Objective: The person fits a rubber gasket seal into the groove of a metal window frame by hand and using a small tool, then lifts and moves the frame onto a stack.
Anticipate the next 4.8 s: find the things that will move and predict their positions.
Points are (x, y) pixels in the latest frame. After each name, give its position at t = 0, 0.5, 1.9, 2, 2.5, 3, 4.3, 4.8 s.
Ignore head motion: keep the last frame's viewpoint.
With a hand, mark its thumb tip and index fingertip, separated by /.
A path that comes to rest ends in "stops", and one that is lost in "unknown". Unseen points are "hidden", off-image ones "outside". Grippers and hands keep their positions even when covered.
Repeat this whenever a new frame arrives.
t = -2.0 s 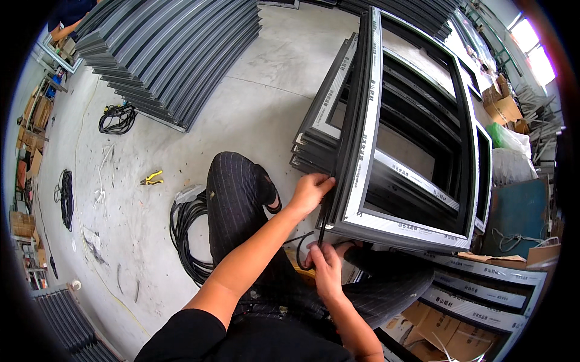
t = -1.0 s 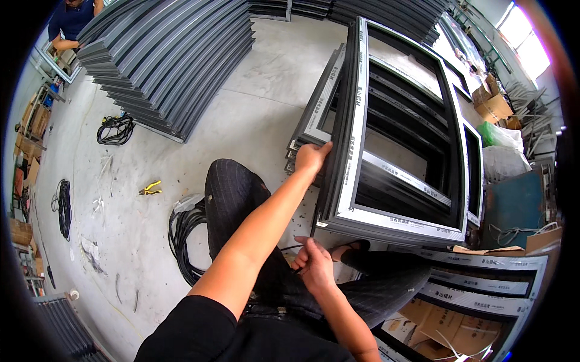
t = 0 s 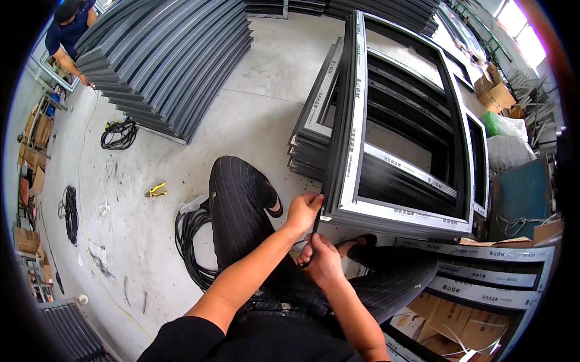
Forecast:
black rubber gasket strip: (316, 224) (317, 242) (318, 236) (318, 236) (317, 235) (315, 232) (316, 247) (319, 246)
orange-handled cutting pliers: hidden hidden (343, 259) (341, 256) (339, 252) (351, 257) (343, 324) (343, 324)
left hand: (322, 196)/(323, 203) (314, 234)/(316, 239) (318, 237)/(319, 245) (317, 238)/(316, 244) (315, 237)/(312, 238) (313, 234)/(310, 236) (323, 217)/(324, 221) (322, 223)/(322, 228)
right hand: (318, 235)/(309, 240) (311, 253)/(307, 253) (332, 266)/(338, 260) (331, 262)/(338, 254) (330, 258)/(333, 246) (344, 264)/(352, 254) (317, 265)/(317, 266) (322, 264)/(323, 265)

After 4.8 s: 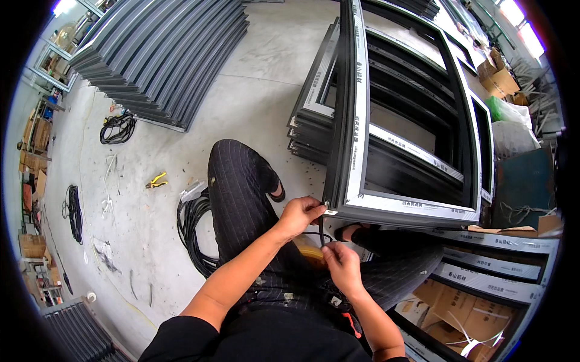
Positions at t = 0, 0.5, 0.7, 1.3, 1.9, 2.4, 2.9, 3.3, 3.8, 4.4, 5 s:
dark metal window frame with white protective tape: (409, 114) (409, 114) (409, 114) (406, 114) (390, 110) stops
black rubber gasket strip: (322, 231) (340, 219) (340, 218) (340, 215) (343, 187) (345, 188) (333, 197) (310, 197) (307, 200) (306, 200) (302, 197)
orange-handled cutting pliers: (346, 316) (346, 316) (346, 316) (346, 316) (346, 316) (346, 316) (346, 316) (349, 309) (364, 281) (350, 265) (347, 263)
left hand: (324, 206)/(324, 211) (326, 212)/(327, 218) (328, 213)/(328, 217) (327, 206)/(326, 209) (270, 148)/(272, 155) (275, 156)/(277, 162) (366, 255)/(367, 247) (346, 243)/(344, 238) (347, 246)/(343, 241) (343, 252)/(337, 245) (332, 254)/(325, 247)
right hand: (325, 250)/(326, 250) (354, 226)/(357, 223) (354, 225)/(357, 222) (351, 226)/(356, 221) (404, 218)/(408, 214) (401, 221)/(405, 217) (376, 256)/(379, 249) (350, 307)/(361, 292) (368, 282)/(359, 265) (335, 269)/(343, 259) (341, 266)/(350, 256)

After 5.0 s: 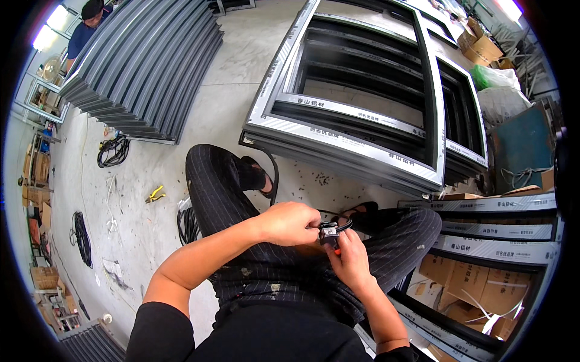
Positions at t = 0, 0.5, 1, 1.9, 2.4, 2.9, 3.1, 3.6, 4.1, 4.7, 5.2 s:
black rubber gasket strip: (275, 181) (284, 175) (304, 175) (317, 169) (324, 169) (333, 172) (336, 173) (342, 174) (351, 177) (354, 178) (362, 182)
orange-handled cutting pliers: (333, 244) (346, 288) stops
left hand: (313, 234)/(307, 229) (346, 216)/(344, 209) (366, 214)/(367, 203) (268, 148)/(269, 157) (290, 154)/(288, 163) (299, 159)/(298, 167) (311, 160)/(309, 168) (325, 164)/(323, 173) (345, 169)/(344, 178) (361, 178)/(360, 183) (371, 181)/(369, 186)
right hand: (328, 248)/(335, 236) (344, 294)/(355, 281) (348, 204)/(349, 196) (365, 180)/(365, 179) (369, 181)/(371, 180) (377, 183)/(376, 183) (377, 184)/(376, 184) (375, 187)/(376, 184) (377, 187)/(378, 183) (376, 188)/(377, 183) (390, 190)/(383, 196)

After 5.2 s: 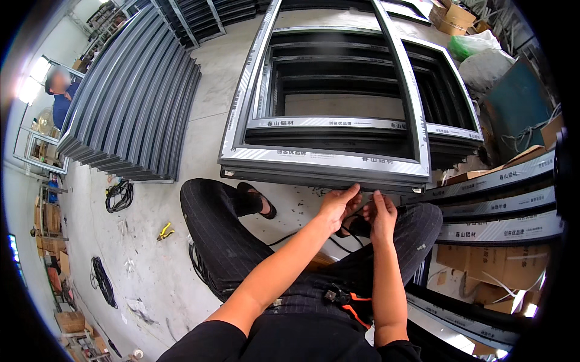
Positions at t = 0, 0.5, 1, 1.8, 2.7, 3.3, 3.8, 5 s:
black rubber gasket strip: (349, 189) (355, 188) (360, 189) (360, 190) (364, 189) (355, 191) (323, 187) (319, 185)
left hand: (357, 186)/(357, 191) (360, 187)/(360, 195) (359, 186)/(359, 192) (357, 184)/(358, 190) (358, 185)/(360, 192) (350, 186)/(350, 195) (251, 175)/(250, 183) (234, 153)/(232, 149)
right hand: (379, 192)/(373, 199) (371, 187)/(366, 197) (377, 196)/(378, 197) (379, 198)/(376, 188) (382, 197)/(382, 192) (372, 190)/(371, 196) (379, 189)/(378, 197) (384, 187)/(377, 193)

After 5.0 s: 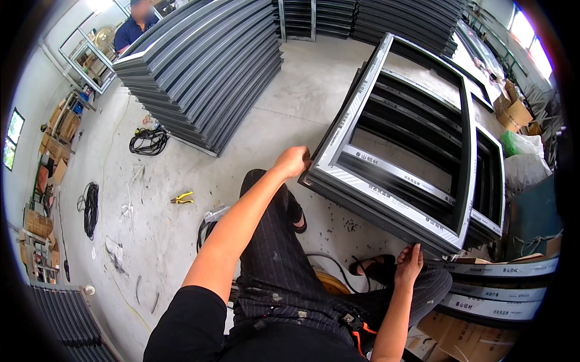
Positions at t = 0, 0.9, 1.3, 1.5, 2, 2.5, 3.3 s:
black rubber gasket strip: (372, 224) (375, 229) (386, 233) (388, 233) (383, 233) stops
orange-handled cutting pliers: (358, 328) (358, 328) (358, 328) (358, 328) (365, 325) (373, 317) (364, 252)
left hand: (307, 162)/(306, 157) (299, 169)/(302, 163) (294, 171)/(297, 165) (293, 168)/(297, 164) (301, 169)/(304, 168) (303, 166)/(303, 172) (298, 169)/(302, 173)
right hand: (420, 245)/(412, 247) (417, 246)/(410, 251) (414, 244)/(407, 249) (424, 248)/(416, 248) (346, 322)/(360, 306) (376, 302)/(377, 299) (356, 246)/(366, 244)

